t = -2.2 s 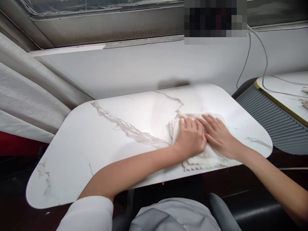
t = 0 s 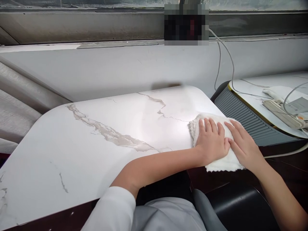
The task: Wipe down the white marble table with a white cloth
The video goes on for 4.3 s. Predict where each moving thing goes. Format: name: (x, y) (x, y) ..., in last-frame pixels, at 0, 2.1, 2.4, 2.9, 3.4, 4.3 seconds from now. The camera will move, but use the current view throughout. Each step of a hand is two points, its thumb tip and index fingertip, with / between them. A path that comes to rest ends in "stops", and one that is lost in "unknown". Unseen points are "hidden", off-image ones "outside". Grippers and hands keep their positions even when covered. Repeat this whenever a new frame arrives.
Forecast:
white cloth: (219, 141) (179, 108) (185, 126) (171, 147) (154, 121) (147, 100)
left hand: (227, 138)/(219, 122) (181, 101)/(178, 94) (189, 121)/(185, 110) (174, 144)/(171, 128) (152, 113)/(152, 105) (143, 91)/(145, 88)
right hand: (228, 137)/(223, 122) (183, 100)/(179, 94) (190, 117)/(187, 109) (174, 138)/(170, 124) (155, 111)/(154, 104) (147, 91)/(148, 88)

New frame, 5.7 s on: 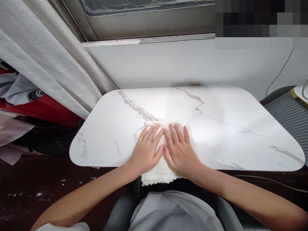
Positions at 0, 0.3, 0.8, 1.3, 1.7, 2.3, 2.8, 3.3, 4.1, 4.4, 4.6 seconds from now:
white cloth: (165, 152) (151, 134) (152, 100) (146, 94) (133, 96) (120, 128) (98, 155) (105, 128) (119, 100) (117, 102) (112, 113)
left hand: (162, 144)/(165, 131) (149, 126)/(148, 114) (148, 92)/(151, 89) (141, 84)/(145, 84) (128, 88)/(131, 86) (117, 116)/(121, 110) (91, 142)/(99, 132) (100, 116)/(106, 110) (114, 92)/(119, 88) (114, 95)/(118, 91) (107, 103)/(111, 99)
right hand: (164, 147)/(164, 129) (153, 129)/(152, 118) (153, 96)/(152, 92) (145, 87)/(145, 86) (131, 93)/(132, 89) (118, 126)/(120, 115) (90, 159)/(94, 141) (99, 124)/(102, 117) (115, 96)/(116, 93) (114, 100)/(115, 95) (109, 110)/(110, 104)

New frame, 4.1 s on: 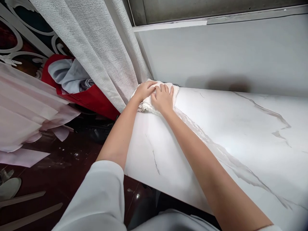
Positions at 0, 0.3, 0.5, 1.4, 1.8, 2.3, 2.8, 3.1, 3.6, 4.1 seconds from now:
white cloth: (156, 97) (154, 100) (148, 113) (166, 154) (173, 108) (183, 96) (200, 101) (203, 120) (221, 170) (292, 220)
left hand: (153, 88)/(158, 83) (153, 91)/(156, 87) (147, 101)/(150, 96) (165, 139)/(168, 127) (171, 97)/(173, 92) (183, 84)/(185, 82) (203, 90)/(203, 87) (208, 108)/(205, 100) (229, 158)/(224, 135) (302, 212)/(294, 169)
right hand: (154, 93)/(155, 89) (153, 98)/(155, 91) (148, 110)/(149, 102) (168, 157)/(166, 136) (174, 105)/(172, 97) (189, 89)/(183, 84) (210, 95)/(203, 88) (214, 115)/(207, 104) (236, 169)/(225, 144) outside

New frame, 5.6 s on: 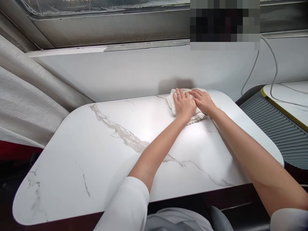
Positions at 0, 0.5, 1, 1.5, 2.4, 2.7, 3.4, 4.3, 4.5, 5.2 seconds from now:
white cloth: (189, 106) (206, 139) (251, 172) (247, 141) (209, 100) (210, 99) (244, 136) (225, 168) (207, 154) (189, 106)
left hand: (191, 99)/(185, 94) (211, 133)/(205, 118) (260, 166)/(244, 138) (252, 134)/(243, 117) (207, 90)/(206, 88) (210, 91)/(206, 89) (248, 131)/(238, 118) (224, 159)/(215, 148) (207, 142)/(201, 132) (185, 96)/(185, 95)
right hand: (193, 98)/(187, 94) (211, 130)/(203, 118) (254, 160)/(243, 140) (249, 129)/(237, 118) (209, 90)/(204, 86) (212, 91)/(208, 86) (249, 126)/(241, 117) (226, 148)/(221, 134) (210, 134)/(209, 124) (195, 93)/(190, 92)

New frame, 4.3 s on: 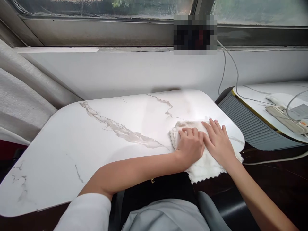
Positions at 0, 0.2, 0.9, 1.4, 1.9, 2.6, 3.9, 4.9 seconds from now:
white cloth: (203, 149) (190, 140) (176, 103) (167, 101) (160, 108) (164, 159) (131, 107) (105, 114)
left hand: (201, 141)/(196, 135) (189, 129)/(185, 123) (172, 94)/(172, 93) (162, 91)/(163, 90) (156, 100)/(156, 96) (160, 149)/(161, 135) (127, 100)/(131, 96) (99, 108)/(104, 103)
right hand: (203, 133)/(201, 123) (192, 123)/(191, 116) (180, 91)/(176, 91) (169, 90)/(168, 89) (161, 99)/(160, 94) (163, 149)/(161, 133) (133, 100)/(136, 95) (101, 111)/(105, 101)

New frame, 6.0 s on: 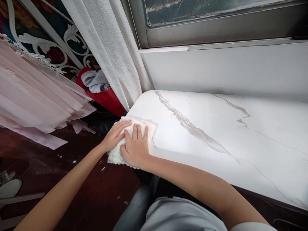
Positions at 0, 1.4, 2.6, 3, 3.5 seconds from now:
white cloth: (131, 141) (152, 98) (156, 142) (167, 116) (171, 99)
left hand: (127, 131)/(132, 125) (152, 92)/(154, 89) (154, 131)/(158, 122) (164, 106)/(166, 102) (170, 91)/(171, 89)
right hand: (122, 143)/(126, 129) (151, 95)/(152, 91) (154, 141)/(154, 128) (167, 109)/(165, 103) (171, 94)/(170, 89)

